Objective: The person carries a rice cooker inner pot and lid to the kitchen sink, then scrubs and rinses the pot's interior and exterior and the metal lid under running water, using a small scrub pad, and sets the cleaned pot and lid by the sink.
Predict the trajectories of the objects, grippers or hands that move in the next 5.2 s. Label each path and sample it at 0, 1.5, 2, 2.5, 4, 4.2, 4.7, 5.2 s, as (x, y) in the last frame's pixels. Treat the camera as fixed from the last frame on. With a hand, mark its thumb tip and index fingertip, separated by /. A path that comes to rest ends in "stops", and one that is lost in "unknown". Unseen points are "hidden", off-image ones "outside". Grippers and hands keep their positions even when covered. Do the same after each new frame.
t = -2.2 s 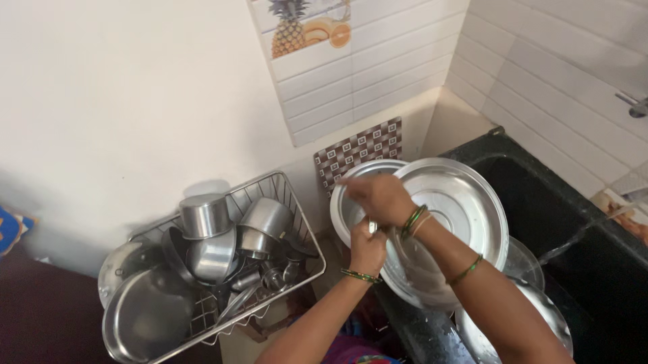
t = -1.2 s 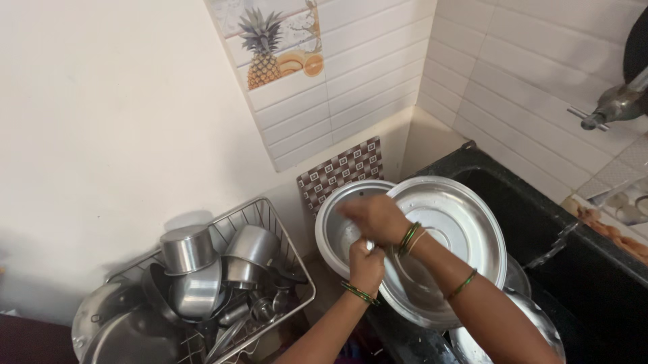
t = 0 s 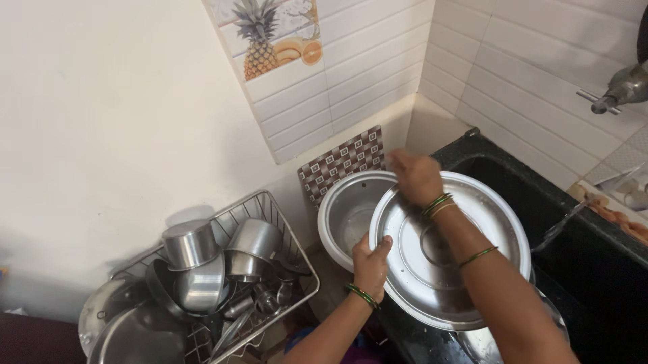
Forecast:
round steel lid with black knob: (449, 249) (405, 227) (386, 210) (414, 226) (412, 225) (421, 226) (406, 209) (398, 203)
small green scrub pad: hidden hidden hidden (393, 181) (385, 239) (398, 183) (383, 198) (361, 213)
left hand: (390, 241)/(391, 232) (357, 223)/(361, 215) (340, 220)/(337, 211) (360, 219)/(366, 215) (355, 216)/(364, 218) (368, 218)/(374, 215) (355, 213)/(359, 206) (343, 209)/(354, 210)
right hand: (391, 161)/(390, 157) (390, 215)/(403, 176) (380, 261)/(370, 237) (363, 219)/(375, 181) (387, 284)/(362, 251) (381, 229)/(378, 190) (365, 242)/(365, 201) (345, 267)/(345, 219)

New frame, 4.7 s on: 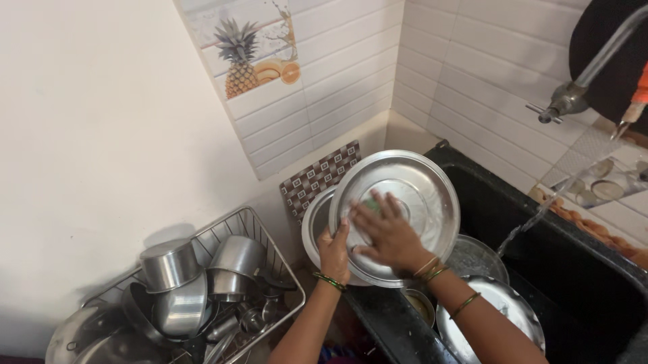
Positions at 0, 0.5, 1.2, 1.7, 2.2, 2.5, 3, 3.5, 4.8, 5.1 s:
round steel lid with black knob: (394, 216) (386, 211) (380, 208) (413, 232) (404, 226) (398, 225) (412, 215) (468, 182) (448, 214) (459, 236)
small green scrub pad: (372, 206) (351, 221) (412, 234) (411, 187) (378, 217) (433, 197) hidden hidden hidden hidden
left hand: (345, 221)/(349, 215) (334, 218)/(344, 219) (339, 214)/(345, 217) (364, 230)/(371, 226) (356, 228)/(361, 224) (354, 226)/(356, 222) (367, 219)/(370, 214) (404, 206)/(389, 199) (372, 208)/(374, 234) (421, 235)/(414, 239)
right hand: (356, 249)/(355, 210) (337, 273)/(336, 227) (382, 269)/(391, 226) (380, 225)/(393, 186) (358, 256)/(359, 219) (400, 230)/(416, 194) (415, 265)/(412, 254) (502, 214)/(516, 200) (518, 186)/(523, 178) (497, 174)/(493, 190)

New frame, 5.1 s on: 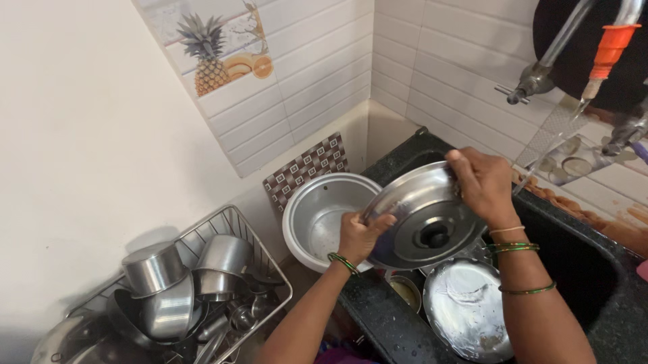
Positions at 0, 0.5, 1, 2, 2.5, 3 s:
round steel lid with black knob: (425, 216) (436, 238) (429, 240) (419, 237) (402, 236) (396, 240)
left hand: (391, 218)/(386, 223) (424, 240)/(407, 249) (421, 245)/(409, 245) (408, 241)/(396, 245) (386, 239)/(385, 235) (379, 240)/(379, 239)
right hand: (454, 154)/(453, 170) (439, 151)/(437, 159) (432, 156)/(427, 157) (411, 157)/(409, 155) (373, 155)/(372, 154) (368, 161)/(366, 160)

